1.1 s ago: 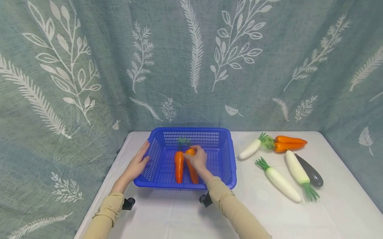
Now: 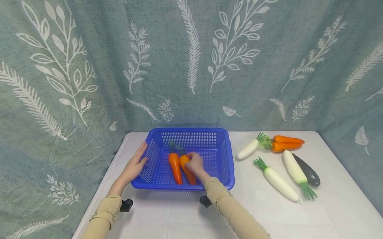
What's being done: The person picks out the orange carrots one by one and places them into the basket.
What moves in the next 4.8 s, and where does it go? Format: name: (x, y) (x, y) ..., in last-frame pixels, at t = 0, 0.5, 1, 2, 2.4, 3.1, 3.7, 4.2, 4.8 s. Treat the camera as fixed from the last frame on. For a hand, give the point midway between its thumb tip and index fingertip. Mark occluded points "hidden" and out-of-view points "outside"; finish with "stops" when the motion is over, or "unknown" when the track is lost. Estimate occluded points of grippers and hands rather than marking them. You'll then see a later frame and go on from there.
right hand: (180, 161) (175, 162) (176, 162) (176, 160) (175, 159) (176, 159) (178, 158) (185, 156) (194, 154)

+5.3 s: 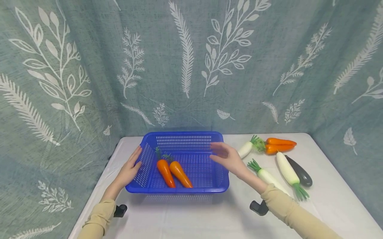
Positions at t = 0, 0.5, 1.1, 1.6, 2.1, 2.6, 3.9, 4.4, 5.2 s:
right hand: (203, 149) (221, 143) (247, 138) (250, 140) (256, 142) (255, 147) (259, 150) stops

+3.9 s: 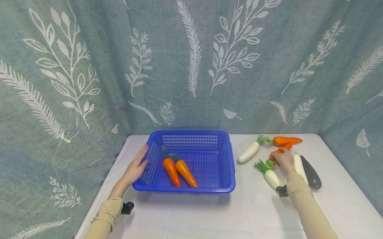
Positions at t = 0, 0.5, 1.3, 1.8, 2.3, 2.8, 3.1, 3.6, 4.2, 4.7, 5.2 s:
deep orange carrot with green leaves: (281, 151) (281, 150) (280, 152) (281, 152) (282, 151) (282, 150) (280, 148) (279, 145) (271, 144) (261, 144) (252, 143)
right hand: (266, 150) (267, 150) (267, 150) (269, 149) (271, 149) (271, 147) (268, 145) (267, 143) (258, 142) (250, 141) (241, 141)

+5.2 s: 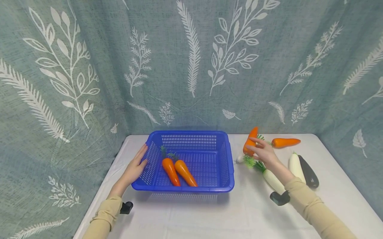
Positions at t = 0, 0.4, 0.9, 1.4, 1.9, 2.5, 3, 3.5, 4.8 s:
deep orange carrot with green leaves: (250, 143) (245, 142) (236, 143) (228, 143) (219, 144) (211, 147) (207, 150) (204, 152) (198, 156)
right hand: (240, 141) (234, 142) (226, 143) (219, 144) (211, 146) (202, 149) (199, 152) (195, 154) (189, 157)

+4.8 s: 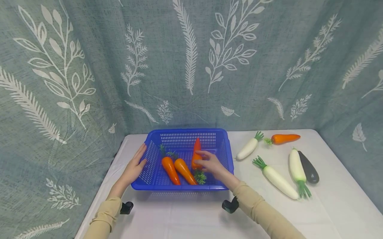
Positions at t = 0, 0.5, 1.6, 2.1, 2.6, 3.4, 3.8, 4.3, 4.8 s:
light orange carrot with green leaves: (184, 171) (184, 171) (184, 171) (182, 170) (178, 169) stops
deep orange carrot with green leaves: (197, 155) (195, 156) (194, 163) (192, 166) (188, 168) stops
right hand: (188, 156) (186, 157) (185, 165) (184, 167) (181, 171) stops

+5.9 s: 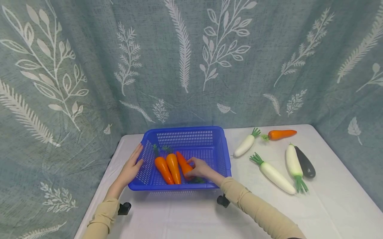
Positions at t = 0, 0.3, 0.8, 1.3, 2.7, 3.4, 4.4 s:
right hand: (179, 168) (179, 167) (180, 164) (181, 162) (194, 153) (212, 143) (250, 135)

